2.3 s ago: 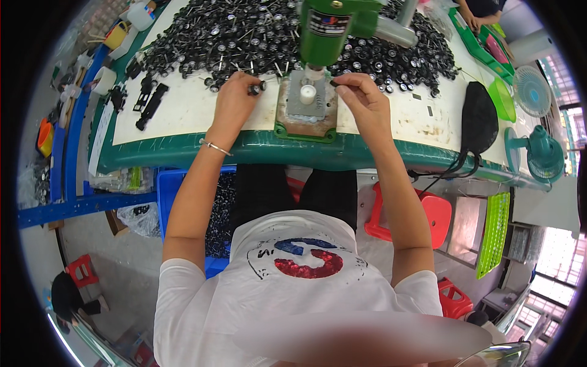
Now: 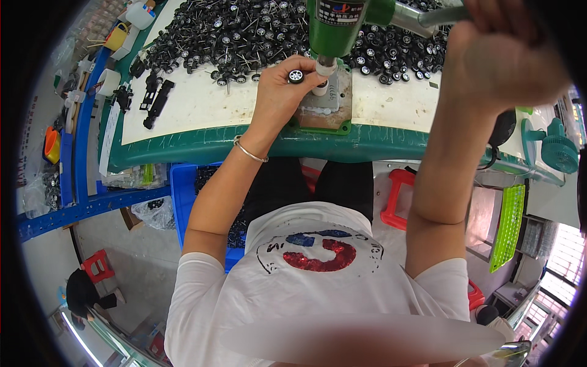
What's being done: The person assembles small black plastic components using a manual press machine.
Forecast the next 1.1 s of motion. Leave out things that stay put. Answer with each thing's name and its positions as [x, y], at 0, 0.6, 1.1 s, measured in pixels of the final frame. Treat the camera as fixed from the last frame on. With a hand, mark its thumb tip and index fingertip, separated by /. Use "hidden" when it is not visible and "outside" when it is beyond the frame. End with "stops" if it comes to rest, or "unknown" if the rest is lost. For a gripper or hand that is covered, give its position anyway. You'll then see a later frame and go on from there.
metal press lever: hidden outside [412, 0]
black toy wheels with axles: [296, 77] [275, 69] [249, 82]
small black plastic wheel: [321, 84] [294, 58] hidden
left hand: [324, 78]/[324, 72] [297, 66]/[296, 53] [257, 82]/[253, 75]

